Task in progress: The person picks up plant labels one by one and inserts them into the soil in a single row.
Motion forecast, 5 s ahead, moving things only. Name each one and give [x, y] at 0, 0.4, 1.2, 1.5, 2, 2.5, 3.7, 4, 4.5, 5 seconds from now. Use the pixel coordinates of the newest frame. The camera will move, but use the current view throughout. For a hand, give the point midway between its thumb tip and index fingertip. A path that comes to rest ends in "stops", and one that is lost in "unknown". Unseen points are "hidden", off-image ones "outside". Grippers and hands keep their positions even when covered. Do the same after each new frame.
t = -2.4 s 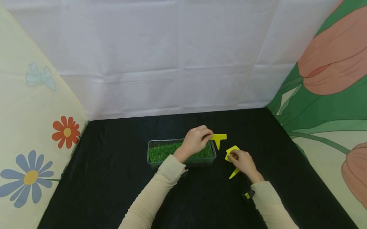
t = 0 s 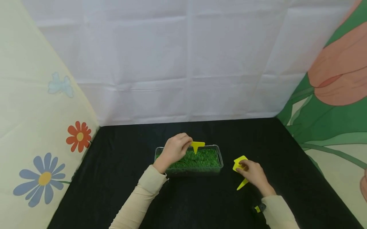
yellow T-shaped plant label: [196, 146] [186, 146] [175, 145] [171, 146] [166, 148] [165, 151] [167, 154] stops
left hand: [200, 143] [191, 143] [178, 143] [175, 145] [169, 146] [169, 149] [170, 153] stops

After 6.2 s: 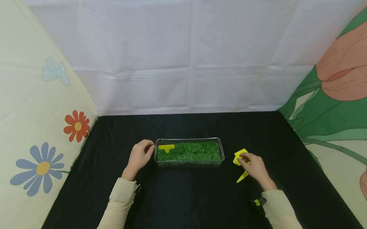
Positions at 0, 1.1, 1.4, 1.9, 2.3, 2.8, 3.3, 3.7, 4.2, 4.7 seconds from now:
left hand: [162, 146] [145, 148] [144, 148] [145, 149] [145, 150] [145, 150] [145, 149] [144, 150] stops
right hand: [247, 158] [256, 152] [256, 151] [254, 150] [254, 151] [253, 151] [253, 152] [255, 152] [254, 150] [254, 148]

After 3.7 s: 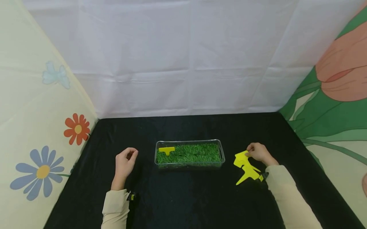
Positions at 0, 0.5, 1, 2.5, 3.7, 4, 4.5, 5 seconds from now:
yellow T-shaped plant label: [243, 155] [242, 155] [242, 154] [242, 144] [240, 138] [240, 135] stops
left hand: [145, 152] [144, 153] [142, 153] [143, 154] [144, 154] [145, 154] [155, 146] [180, 138]
right hand: [255, 154] [254, 152] [254, 149] [256, 138] [256, 134] [257, 131] stops

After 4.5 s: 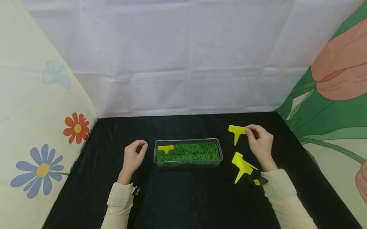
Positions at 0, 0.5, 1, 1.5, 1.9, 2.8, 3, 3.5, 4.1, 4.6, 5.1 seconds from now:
yellow T-shaped plant label: [237, 132] [236, 132] [230, 132] [224, 132] [220, 133] [214, 137] [213, 138] [211, 141] [208, 140] [199, 140] [187, 141]
left hand: [154, 145] [179, 136] [196, 134] [202, 135] [205, 135] [215, 134] [216, 135] [215, 139] [211, 139] [203, 139] [191, 140]
right hand: [255, 128] [254, 128] [247, 128] [241, 129] [237, 130] [229, 133] [227, 134] [225, 137] [226, 137] [232, 142] [236, 146]

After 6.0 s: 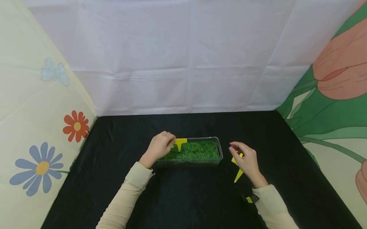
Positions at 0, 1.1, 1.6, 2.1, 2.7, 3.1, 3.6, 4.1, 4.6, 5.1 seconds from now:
left hand: [183, 141] [183, 145] [184, 145] [184, 145] [185, 146] [176, 140] [157, 139] [139, 147] [135, 149] [133, 149]
right hand: [239, 147] [238, 148] [238, 149] [237, 149] [238, 150] [239, 150] [239, 149] [241, 149] [244, 149] [252, 150]

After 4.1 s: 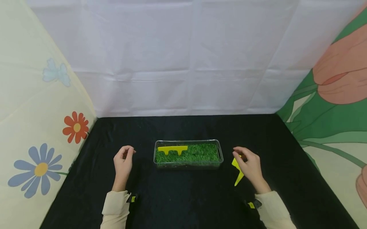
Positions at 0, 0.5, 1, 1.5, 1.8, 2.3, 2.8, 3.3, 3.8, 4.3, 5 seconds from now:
yellow T-shaped plant label: [236, 163] [236, 163] [236, 163] [236, 163] [236, 163] [236, 163] [237, 162] [237, 161] [238, 162] [238, 161] [238, 155]
left hand: [139, 149] [135, 151] [133, 151] [132, 152] stops
right hand: [242, 152] [245, 152] [252, 153] [258, 161] [257, 163] [249, 156] [244, 155] [245, 156] [245, 156] [246, 156] [246, 147]

